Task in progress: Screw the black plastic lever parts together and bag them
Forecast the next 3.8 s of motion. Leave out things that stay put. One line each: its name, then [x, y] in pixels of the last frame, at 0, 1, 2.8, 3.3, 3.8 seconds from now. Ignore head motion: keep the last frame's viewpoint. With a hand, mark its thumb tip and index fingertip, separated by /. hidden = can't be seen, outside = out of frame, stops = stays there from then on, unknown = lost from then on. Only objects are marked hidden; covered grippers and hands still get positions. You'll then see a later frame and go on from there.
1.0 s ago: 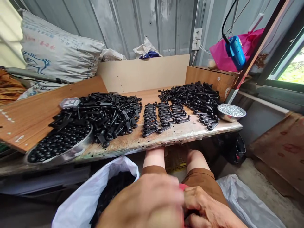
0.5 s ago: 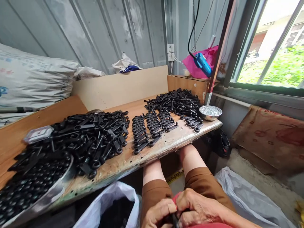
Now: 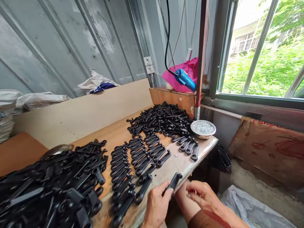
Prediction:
black plastic lever: [174, 182] [169, 181] [165, 168] [166, 164] [167, 163]
left hand: [169, 189]/[174, 186] [162, 188]/[167, 183] [165, 191]/[165, 183] unknown
right hand: [187, 194]/[187, 199] [178, 167]/[178, 171] [173, 163]/[174, 165] [173, 154]/[173, 154] [158, 123]/[159, 125]

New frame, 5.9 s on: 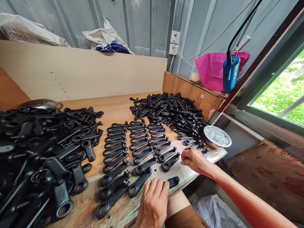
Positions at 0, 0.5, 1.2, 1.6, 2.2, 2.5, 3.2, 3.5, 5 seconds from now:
black plastic lever: [171, 183] [171, 183] [171, 183] [171, 178] [177, 168] [173, 171] stops
left hand: [163, 191]/[168, 182] [163, 192]/[168, 183] [163, 192]/[168, 184] [165, 185]/[171, 181] [172, 176]/[176, 173] [152, 187]/[156, 179] [144, 181]/[152, 173] [144, 181]/[151, 172] unknown
right hand: [183, 162]/[183, 164] [181, 180]/[180, 181] [177, 171]/[180, 173] [186, 158]/[186, 159] [178, 157]/[180, 158] [181, 157]/[181, 159] [162, 165]/[156, 168] [162, 163]/[157, 165] [131, 120]/[132, 118]

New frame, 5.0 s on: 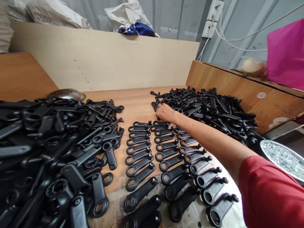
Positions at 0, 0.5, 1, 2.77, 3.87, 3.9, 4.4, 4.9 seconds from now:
black plastic lever: [159, 105] [167, 86] outside [192, 225] [194, 226] [195, 225] [196, 226] outside
right hand: [156, 119]/[156, 116] [167, 83]/[167, 84] outside [243, 189]/[237, 185] [195, 207]/[189, 209] [195, 206]/[188, 209] [209, 214]/[197, 216] [215, 223]/[193, 215]

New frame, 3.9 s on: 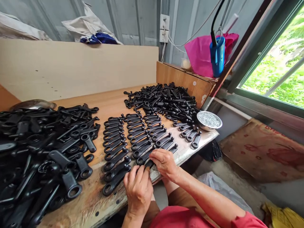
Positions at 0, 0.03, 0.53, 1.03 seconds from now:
right hand: [150, 156]/[148, 160] [150, 156]/[148, 160] [156, 156]/[151, 161] [157, 158]/[147, 159]

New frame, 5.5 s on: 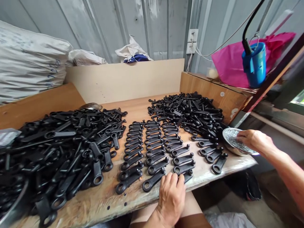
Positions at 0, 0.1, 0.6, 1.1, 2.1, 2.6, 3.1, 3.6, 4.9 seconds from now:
black plastic lever: [187, 178] [186, 176] [186, 177] [186, 176] [193, 167] [191, 173] stops
black plastic lever: hidden hidden hidden hidden hidden hidden [173, 109] [146, 203] [134, 188]
left hand: [183, 182]/[184, 177] [183, 183]/[184, 178] [181, 184]/[186, 181] [179, 183]/[187, 181] [196, 177]/[197, 176] [185, 114]/[183, 113] [166, 108]/[169, 103] [125, 214]/[133, 220] [117, 199]/[127, 192]
right hand: [238, 136]/[239, 140] [237, 135]/[238, 138] [194, 171]/[201, 179] [193, 171]/[196, 175] [240, 141]/[238, 144] [238, 140]/[236, 143] unknown

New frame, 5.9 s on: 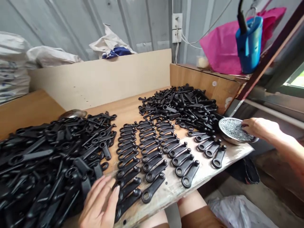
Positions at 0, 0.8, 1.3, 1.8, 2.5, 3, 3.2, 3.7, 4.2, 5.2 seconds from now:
black plastic lever: hidden hidden [153, 94] outside outside outside outside outside [163, 198] [164, 190]
left hand: [115, 190]/[118, 181] [162, 113]/[166, 111] [154, 96]/[156, 93] [133, 220]/[135, 201] outside outside outside outside [138, 218]/[144, 207] [158, 203]/[161, 188]
right hand: [240, 121]/[244, 127] [235, 118]/[242, 125] unknown

